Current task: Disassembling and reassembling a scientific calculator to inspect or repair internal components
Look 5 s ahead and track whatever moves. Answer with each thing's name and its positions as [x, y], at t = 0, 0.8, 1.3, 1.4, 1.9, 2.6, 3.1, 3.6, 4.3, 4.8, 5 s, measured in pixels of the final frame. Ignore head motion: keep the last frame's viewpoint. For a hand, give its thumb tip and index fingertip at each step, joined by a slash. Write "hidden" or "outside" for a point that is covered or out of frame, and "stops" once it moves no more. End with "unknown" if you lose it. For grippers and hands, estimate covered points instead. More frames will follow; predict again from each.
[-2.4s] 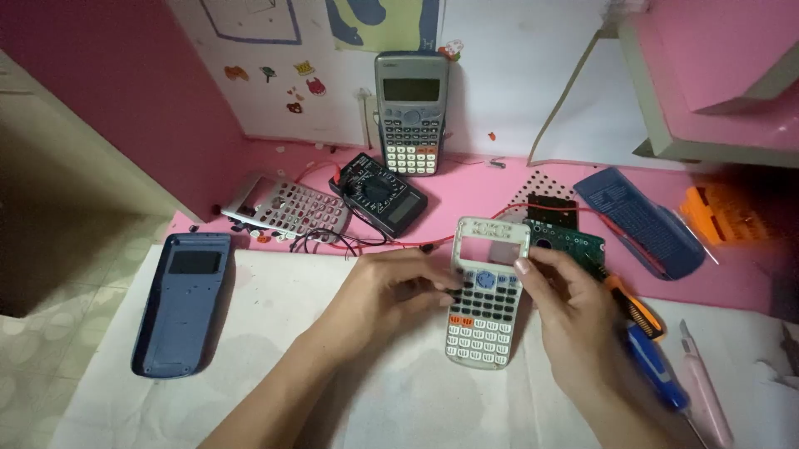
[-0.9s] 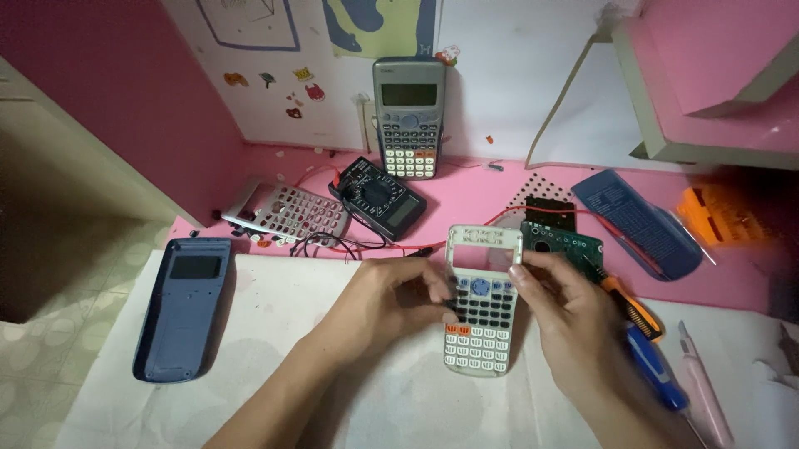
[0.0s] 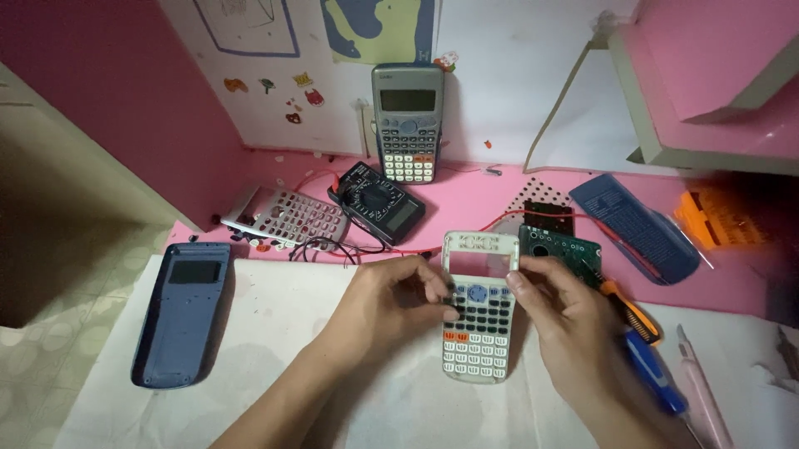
left hand: [455, 315]/[440, 301] [449, 315]/[444, 313] [448, 309]/[439, 316] [448, 308]/[439, 316] [450, 309]/[441, 320] [452, 314]/[433, 321] [450, 312]/[433, 321] [451, 309]/[436, 321] [445, 310]/[440, 321] [438, 312]/[437, 304] [439, 309]/[429, 302]

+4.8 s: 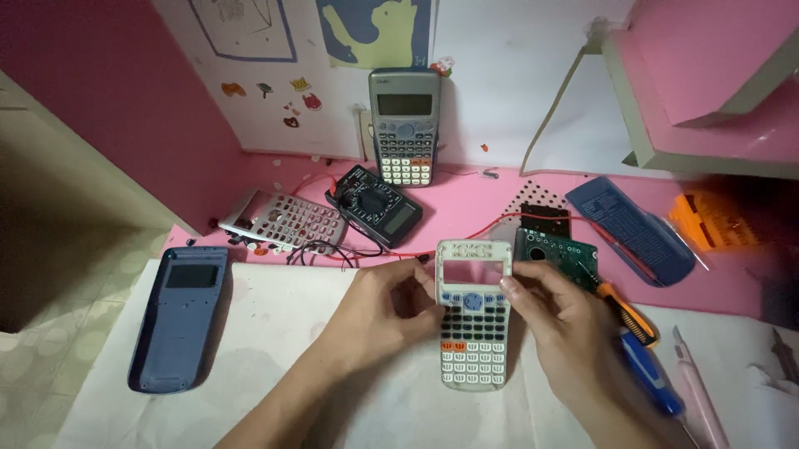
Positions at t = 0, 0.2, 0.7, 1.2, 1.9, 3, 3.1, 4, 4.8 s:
white calculator front shell with keys: [473, 316] [471, 317] [471, 315] [468, 313] [468, 313] [466, 301] [465, 300] [472, 308] [473, 373]
left hand: [435, 315]/[434, 306] [437, 312]/[426, 305] [432, 301]/[430, 293] [428, 294]/[428, 289] [427, 300]/[429, 288] [435, 280]/[437, 278] [436, 278]/[437, 278] [440, 290]/[439, 284] [445, 302]/[434, 307]
right hand: [508, 283]/[503, 275] [507, 285]/[502, 276] [507, 285]/[502, 277] [505, 294]/[496, 272] [497, 302]/[499, 272] [545, 263]/[522, 251] [545, 261]/[522, 252] [525, 268]/[512, 270] [499, 299]/[494, 304]

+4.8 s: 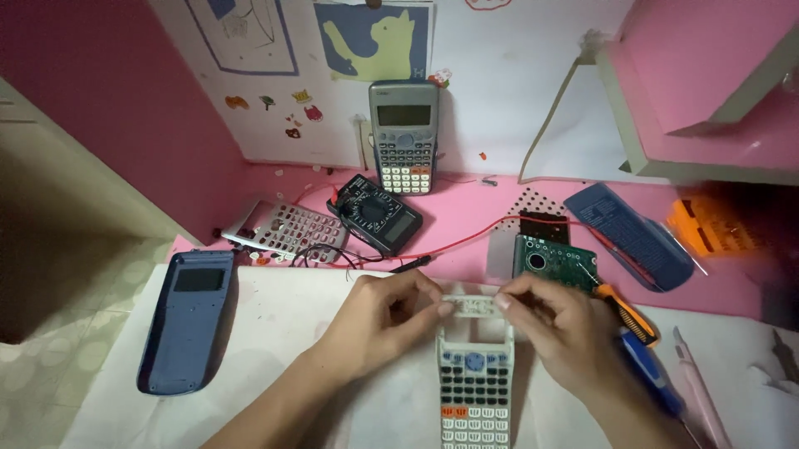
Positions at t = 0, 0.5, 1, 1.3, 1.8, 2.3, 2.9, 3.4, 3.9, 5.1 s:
white calculator front shell with keys: [476, 378] [473, 373] [467, 359] [464, 360] [452, 337] [444, 325] stops
translucent dotted rubber keypad membrane: [522, 217] [522, 217] [524, 212] [522, 212] [523, 237] [443, 308] [445, 342] [448, 351] [522, 296] [467, 343]
left hand: [447, 308]/[436, 312] [446, 304]/[433, 311] [437, 293]/[434, 294] [438, 292]/[434, 294] [422, 269]/[417, 281] [412, 257]/[408, 272] [412, 257]/[410, 271] [415, 263]/[412, 274] stops
right hand: [501, 304]/[496, 309] [557, 249]/[558, 246] [548, 204]/[543, 196] [547, 196]/[545, 189] [551, 227]/[557, 221] [453, 329]/[460, 330] [483, 300]/[476, 289] [469, 320]/[472, 314] [549, 278]/[561, 262] [492, 332]/[487, 330]

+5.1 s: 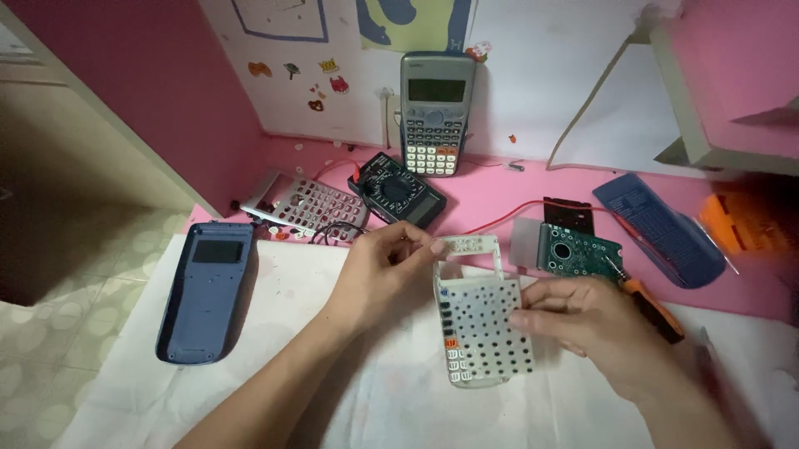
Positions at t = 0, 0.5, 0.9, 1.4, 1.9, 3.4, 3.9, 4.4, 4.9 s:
translucent dotted rubber keypad membrane: [489, 329] [483, 335] [486, 332] [484, 332] [482, 333] [482, 335] [483, 337] [474, 335] [473, 335]
right hand: [514, 319]/[509, 317] [503, 325]/[500, 311] [506, 319]/[500, 307] [503, 317]/[497, 306] [500, 312]/[509, 303] [503, 320]/[546, 326] [494, 404]/[478, 351] [497, 384]/[487, 360] [479, 377]/[477, 357]

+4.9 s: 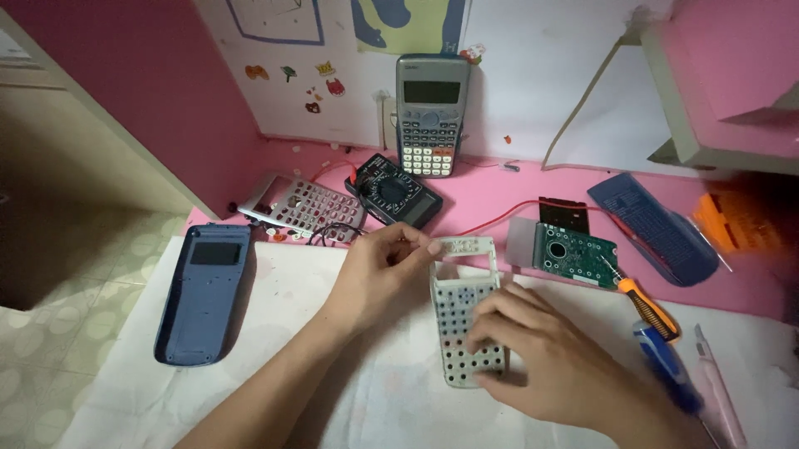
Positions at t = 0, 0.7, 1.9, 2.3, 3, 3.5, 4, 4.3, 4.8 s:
white calculator front shell with keys: [468, 312] [474, 312] [480, 292] stops
translucent dotted rubber keypad membrane: [469, 334] [475, 333] [479, 313] stops
left hand: [441, 246]/[434, 257] [442, 247]/[439, 260] [454, 314]/[456, 211] [457, 313]/[456, 211] [458, 293]/[459, 220] stops
right hand: [475, 375]/[473, 356] [470, 366]/[490, 335] [502, 310]/[500, 291] [509, 293]/[514, 285] [510, 288]/[516, 293] stops

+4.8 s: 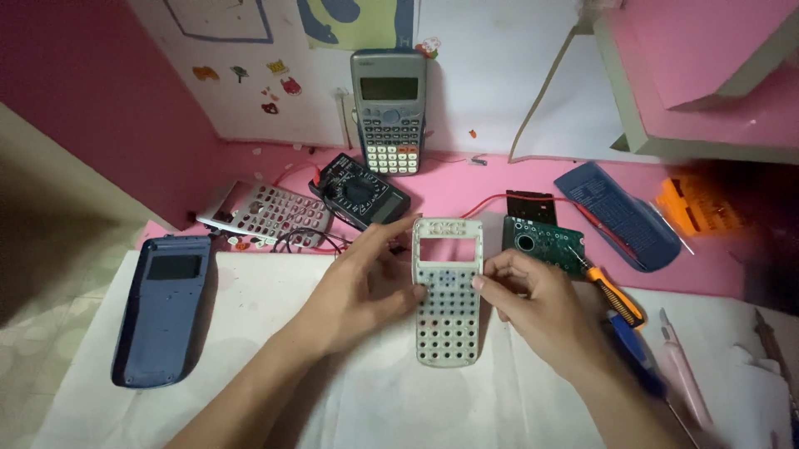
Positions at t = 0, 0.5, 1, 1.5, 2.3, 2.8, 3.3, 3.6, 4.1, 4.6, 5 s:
white calculator front shell with keys: [448, 293] [448, 294] [448, 295] [447, 296] [447, 295] [449, 307] [468, 358] [476, 385] [477, 389] [469, 388] [461, 389]
translucent dotted rubber keypad membrane: [448, 316] [447, 318] [447, 319] [447, 319] [447, 319] [450, 329] [467, 382] [477, 410] [479, 414] [471, 413] [464, 412]
white oblong plastic device: [763, 394] [763, 394] [763, 394] [763, 394] [763, 394] [763, 394] [763, 394] [763, 394] outside [712, 447] [532, 423]
left hand: [420, 293]/[419, 218] [419, 295]/[418, 221] [421, 297]/[420, 224] [420, 295]/[418, 222] [420, 295]/[418, 224] [423, 310]/[413, 240] [437, 356]/[427, 283] [447, 350]/[436, 304] [445, 325]/[429, 308] [440, 323]/[442, 291] [448, 341]/[447, 295]
right hand: [477, 282]/[482, 290] [479, 283]/[484, 289] [478, 286]/[482, 281] [478, 286]/[482, 285] [478, 285]/[481, 283] [534, 246]/[518, 252] [728, 332]/[725, 324] [776, 443]/outside outside outside/[656, 393] [516, 442]/[519, 401]

